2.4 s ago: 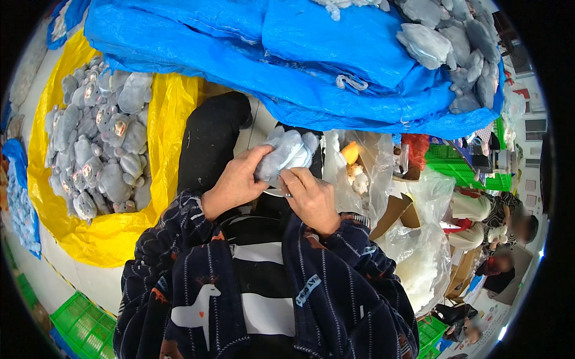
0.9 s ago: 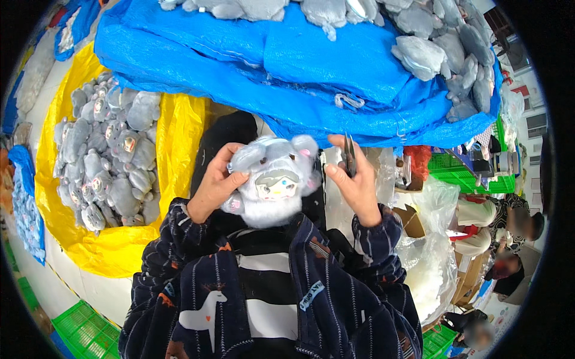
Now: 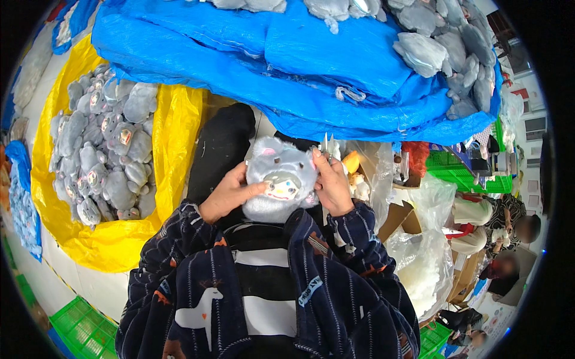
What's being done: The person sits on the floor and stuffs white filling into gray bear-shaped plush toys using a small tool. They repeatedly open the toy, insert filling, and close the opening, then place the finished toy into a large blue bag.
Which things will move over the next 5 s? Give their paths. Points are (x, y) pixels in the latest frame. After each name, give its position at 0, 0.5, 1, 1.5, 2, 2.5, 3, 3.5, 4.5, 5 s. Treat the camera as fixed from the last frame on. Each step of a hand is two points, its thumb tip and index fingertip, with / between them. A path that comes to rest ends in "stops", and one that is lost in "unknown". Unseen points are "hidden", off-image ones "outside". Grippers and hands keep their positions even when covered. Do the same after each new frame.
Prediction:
gray plush bear toy: (279, 180) (279, 179) (280, 178) (282, 179) (281, 181) (284, 181) (286, 182) (289, 180) (288, 181) (292, 184)
small metal thread snips: (327, 151) (311, 171) (316, 172) (315, 169) (307, 176) (333, 177) (348, 164) (332, 190) (358, 164) (289, 181)
left hand: (266, 185)/(267, 162) (260, 175)/(267, 163) (262, 175)/(267, 165) (269, 179)/(271, 167) (268, 181)/(270, 168) (266, 180)/(269, 170) (264, 180)/(267, 165) (287, 169)/(282, 143) (261, 187)/(261, 178) (274, 191)/(281, 184)
right hand: (318, 149)/(316, 160) (304, 180)/(310, 161) (313, 180)/(318, 162) (309, 172)/(314, 155) (303, 175)/(310, 169) (320, 176)/(324, 161) (337, 165)/(332, 163) (317, 187)/(321, 184) (341, 161)/(348, 151) (295, 192)/(296, 171)

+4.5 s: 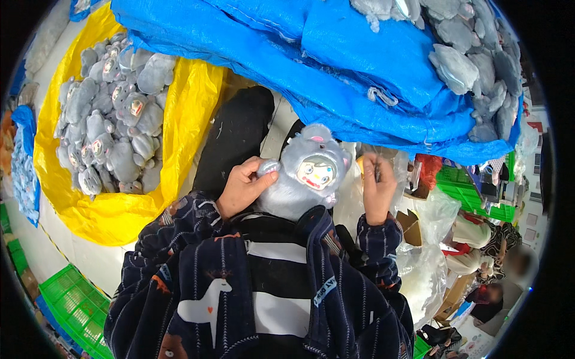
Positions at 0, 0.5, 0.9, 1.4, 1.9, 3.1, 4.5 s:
gray plush bear toy: (304, 175) (309, 180) (309, 180) (311, 183) (314, 187) (311, 180) (290, 159)
small metal thread snips: (377, 169) (308, 177) (306, 178) (310, 181) (314, 183) (368, 156) (351, 182)
left hand: (276, 178)/(276, 169) (289, 185)/(298, 179) (295, 187)/(302, 183) (302, 190)/(303, 191) (306, 198)/(307, 196) (301, 185)/(305, 183) (314, 179)/(310, 173)
right hand: (361, 163)/(368, 154) (312, 189)/(317, 168) (310, 188)/(313, 165) (317, 192)/(317, 169) (324, 194)/(320, 171) (348, 160)/(344, 167) (340, 180)/(341, 172)

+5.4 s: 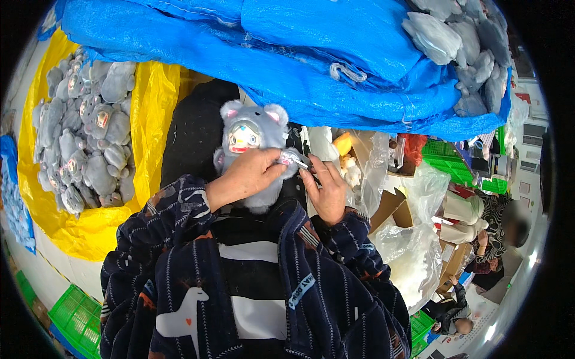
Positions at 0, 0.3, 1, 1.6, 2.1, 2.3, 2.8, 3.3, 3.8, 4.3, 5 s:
small metal thread snips: (303, 165) (304, 163) (304, 162) (358, 140) (334, 147) (317, 162) (337, 161) (331, 156) (312, 164) (325, 158) (325, 151)
right hand: (302, 172)/(310, 157) (303, 169)/(310, 154) (304, 169)/(310, 153) (352, 145)/(340, 136) (324, 143)/(329, 147) (302, 163)/(308, 153) (324, 156)/(327, 156) (315, 150)/(318, 152) (296, 164)/(304, 162) (310, 157)/(309, 164) (304, 151)/(304, 158)

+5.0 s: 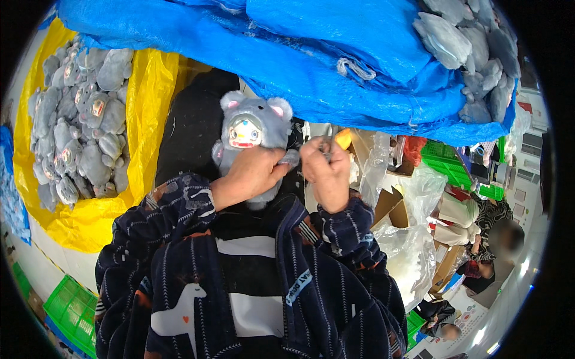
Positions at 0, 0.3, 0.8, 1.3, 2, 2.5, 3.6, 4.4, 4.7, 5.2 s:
gray plush bear toy: (254, 144) (255, 145) (254, 143) (255, 144) (252, 141) (252, 141) (253, 142) (274, 148) (279, 151) (264, 150)
small metal thread snips: (327, 149) (305, 165) (302, 167) (289, 168) (329, 167) (318, 161) (320, 159) (331, 152) (330, 153) (342, 163)
left hand: (288, 168)/(276, 164) (289, 169)/(278, 164) (284, 170)/(277, 166) (279, 174)/(278, 170) (286, 159)/(278, 168) (287, 165)/(283, 164) (281, 157)/(279, 167) (245, 165)/(241, 148) (249, 162)/(253, 149) (239, 165)/(245, 151)
right hand: (305, 148)/(305, 155) (302, 170)/(311, 152) (299, 175)/(305, 154) (294, 173)/(298, 161) (313, 163)/(315, 164) (303, 161)/(310, 147) (299, 158)/(302, 151) (312, 166)/(313, 156) (318, 164)/(314, 155) (334, 158)/(332, 151)

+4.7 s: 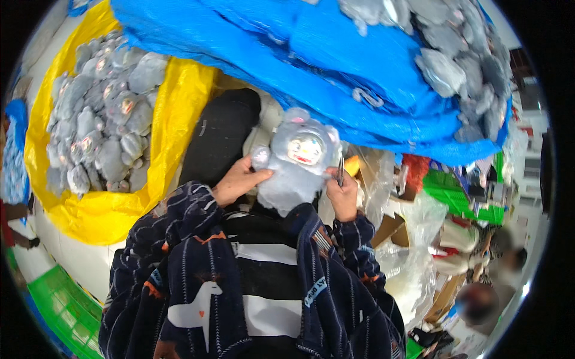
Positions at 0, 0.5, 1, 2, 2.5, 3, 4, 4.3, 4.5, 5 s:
gray plush bear toy: (296, 165) (279, 163) (281, 163) (312, 161) (310, 148) (301, 149) (279, 167) stops
small metal thread snips: (341, 171) (350, 180) (334, 174) (338, 177) (336, 174) (331, 172) (327, 178) (333, 172) (330, 172) (334, 177)
left hand: (271, 172)/(274, 162) (262, 174)/(267, 163) (263, 175)/(268, 163) (274, 161)/(272, 154) (266, 147)/(269, 152) (267, 169)/(259, 166) (253, 176)/(255, 166) (238, 158)/(248, 162) (226, 157)/(245, 158) (234, 179)/(240, 169)
right hand: (329, 179)/(326, 172) (343, 176)/(342, 170) (321, 180)/(319, 170) (321, 181)/(327, 168) (318, 179)/(330, 160) (309, 177)/(326, 153) (313, 172)/(313, 168) (316, 180)/(310, 168) (312, 180)/(311, 170) (320, 184)/(314, 169)

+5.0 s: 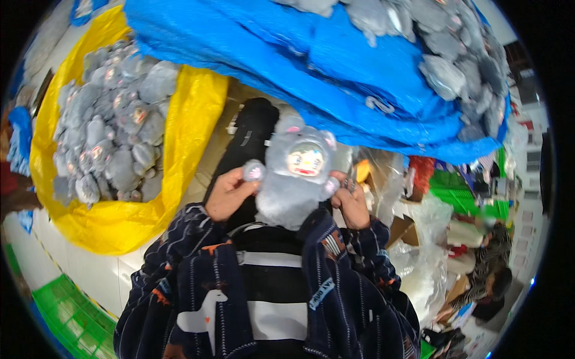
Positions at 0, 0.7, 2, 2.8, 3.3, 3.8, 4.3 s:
gray plush bear toy: (295, 177) (250, 170) (91, 136) stops
gray plush bear toy: (310, 5) (310, 5) (280, 119) (282, 164) stops
small metal thread snips: (349, 181) (312, 180) (333, 103) (327, 169) (283, 168) (271, 160) (252, 175)
left hand: (256, 185)/(261, 175) (202, 133)/(221, 132) (254, 156)/(244, 116) (246, 169)/(249, 157) (246, 174)/(248, 157) (248, 176)/(250, 170) (246, 178)/(249, 172)
right hand: (336, 188)/(331, 174) (312, 189)/(303, 163) (302, 120)/(307, 104) (309, 172)/(311, 165) (277, 178)/(278, 155) (269, 172)/(274, 148) (257, 175)/(254, 164)

